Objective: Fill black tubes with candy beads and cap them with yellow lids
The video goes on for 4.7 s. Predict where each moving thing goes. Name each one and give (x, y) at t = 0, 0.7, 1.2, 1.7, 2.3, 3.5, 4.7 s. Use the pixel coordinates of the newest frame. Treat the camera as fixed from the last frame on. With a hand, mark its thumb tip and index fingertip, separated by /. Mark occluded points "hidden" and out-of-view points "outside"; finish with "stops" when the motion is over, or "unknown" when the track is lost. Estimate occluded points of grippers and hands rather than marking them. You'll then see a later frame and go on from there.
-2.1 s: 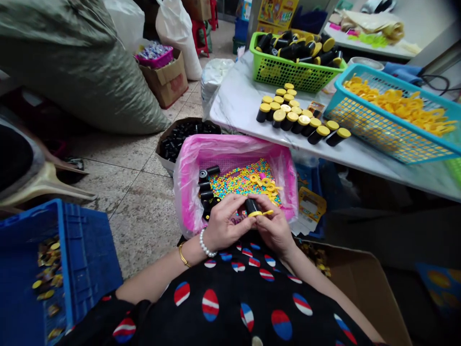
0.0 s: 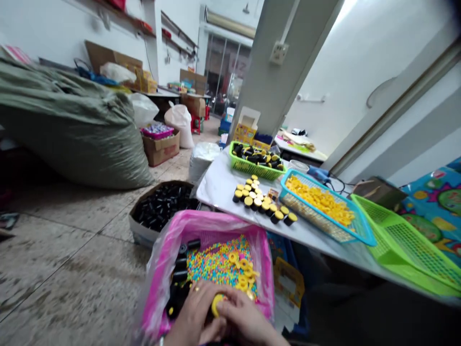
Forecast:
black tube: (211, 308) (251, 213) hidden hidden (253, 208) stops
yellow lid: (218, 306) (253, 205) hidden hidden (256, 203) stops
black tube: hidden hidden hidden hidden (207, 241) (235, 267) (229, 265)
left hand: (224, 317)/(227, 290) (201, 265)/(207, 278) unknown
right hand: (217, 303)/(209, 296) (256, 204)/(258, 212) (245, 197)/(246, 192) (251, 196)/(249, 197) (249, 267)/(247, 268) (239, 273)/(236, 261) (242, 270)/(239, 255)

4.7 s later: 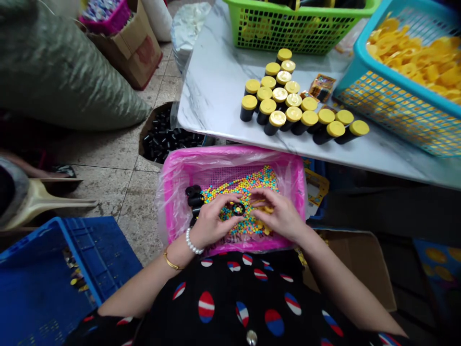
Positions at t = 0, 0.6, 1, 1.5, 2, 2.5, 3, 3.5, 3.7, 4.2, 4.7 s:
black tube: (237, 210) (234, 205) (232, 210) (237, 212) (239, 213) (240, 214) (247, 218) (236, 212) (237, 213) (243, 210) (245, 215)
yellow lid: hidden (251, 200) (242, 209) (246, 211) (247, 212) (247, 214) (248, 223) (246, 209) (247, 211) (243, 219) (254, 220)
left hand: (242, 218)/(242, 204) (238, 212)/(241, 198) (241, 214)/(244, 202) (243, 219)/(246, 204) (243, 218)/(245, 203) (244, 219)/(248, 204) (249, 229)/(253, 206) (253, 221)/(249, 206) (251, 220)/(253, 207) (248, 223)/(248, 193) (249, 226)/(247, 206)
right hand: (254, 209)/(249, 195) (254, 197)/(246, 199) (242, 211)/(239, 194) (244, 212)/(241, 200) (245, 211)/(243, 200) (244, 213)/(241, 203) (245, 223)/(244, 206) (247, 207)/(239, 212) (245, 214)/(243, 214) (239, 222)/(246, 194) (254, 228)/(249, 203)

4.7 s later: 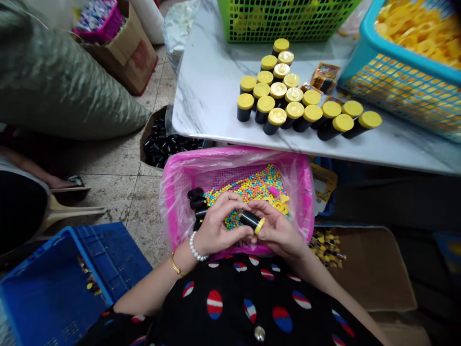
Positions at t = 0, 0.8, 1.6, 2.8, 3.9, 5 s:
black tube: (249, 220) (257, 232) (254, 225) (218, 185) (222, 116) (222, 116)
yellow lid: (259, 226) (266, 232) (260, 222) (220, 178) (221, 104) (221, 104)
left hand: (254, 233)/(250, 212) (265, 241)/(266, 230) (263, 232)/(259, 223) (226, 186)/(231, 168) (224, 233)/(218, 226) (223, 219)/(222, 204)
right hand: (260, 236)/(253, 208) (263, 221)/(247, 227) (260, 214)/(244, 229) (270, 202)/(265, 193) (249, 215)/(240, 211) (242, 228)/(229, 224)

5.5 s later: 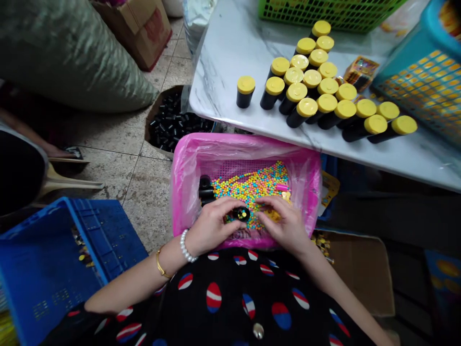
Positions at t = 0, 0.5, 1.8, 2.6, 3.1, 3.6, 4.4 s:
black tube: (240, 214) (240, 210) (238, 214) (243, 212) (241, 222) (243, 223) (220, 108)
yellow lid: hidden (262, 205) (248, 215) (249, 222) (250, 221) (250, 221) (224, 96)
left hand: (244, 223)/(248, 208) (242, 219)/(248, 204) (242, 219)/(251, 208) (249, 226)/(253, 207) (257, 243)/(253, 217) (251, 229)/(255, 216) (232, 113)/(227, 93)
right hand: (258, 213)/(255, 202) (263, 210)/(260, 193) (248, 215)/(251, 211) (263, 210)/(253, 208) (251, 217)/(250, 208) (246, 219)/(241, 213) (257, 217)/(256, 211)

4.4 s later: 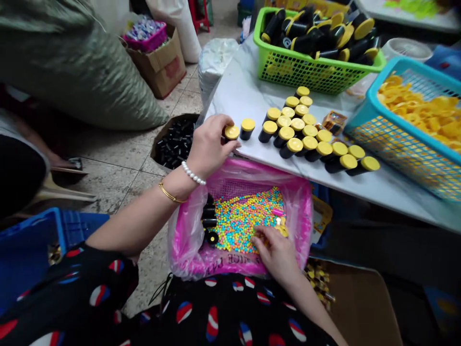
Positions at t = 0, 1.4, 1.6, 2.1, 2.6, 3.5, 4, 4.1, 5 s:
black tube: (228, 139) (241, 135) stops
yellow lid: (232, 132) (243, 126) stops
black tube: hidden (223, 225) (228, 228) (236, 233) (235, 234) (236, 238) (237, 240) (237, 240) (244, 230)
left hand: (238, 145)/(235, 130) (236, 228)/(237, 222) (240, 236)/(239, 222) (236, 239)/(246, 228) (233, 240)/(244, 228) (245, 244)/(248, 235) (246, 243)/(253, 236) (246, 242)/(252, 235) (247, 244)/(250, 219)
right hand: (255, 238)/(254, 232) (248, 233)/(241, 232) (242, 241)/(234, 234) (254, 243)/(254, 236) (254, 233)/(247, 233) (245, 244)/(241, 229) (246, 241)/(244, 227) (246, 240)/(246, 227) (250, 240)/(250, 221)

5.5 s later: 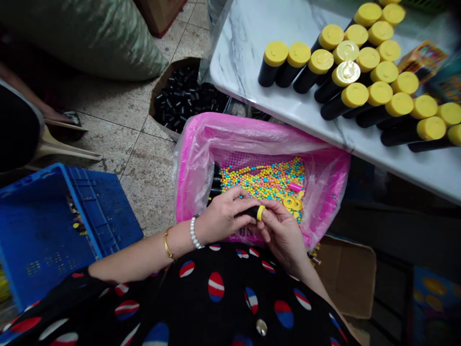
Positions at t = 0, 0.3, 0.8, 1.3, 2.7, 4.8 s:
left hand: (253, 217)/(263, 204) (252, 217)/(262, 205) (259, 216)/(260, 200) (261, 220)/(266, 203) (262, 223)/(262, 202) (255, 220)/(256, 201)
right hand: (261, 211)/(261, 204) (259, 214)/(254, 207) (258, 215)/(259, 199) (268, 215)/(264, 203) (265, 220)/(270, 209) (253, 220)/(257, 202)

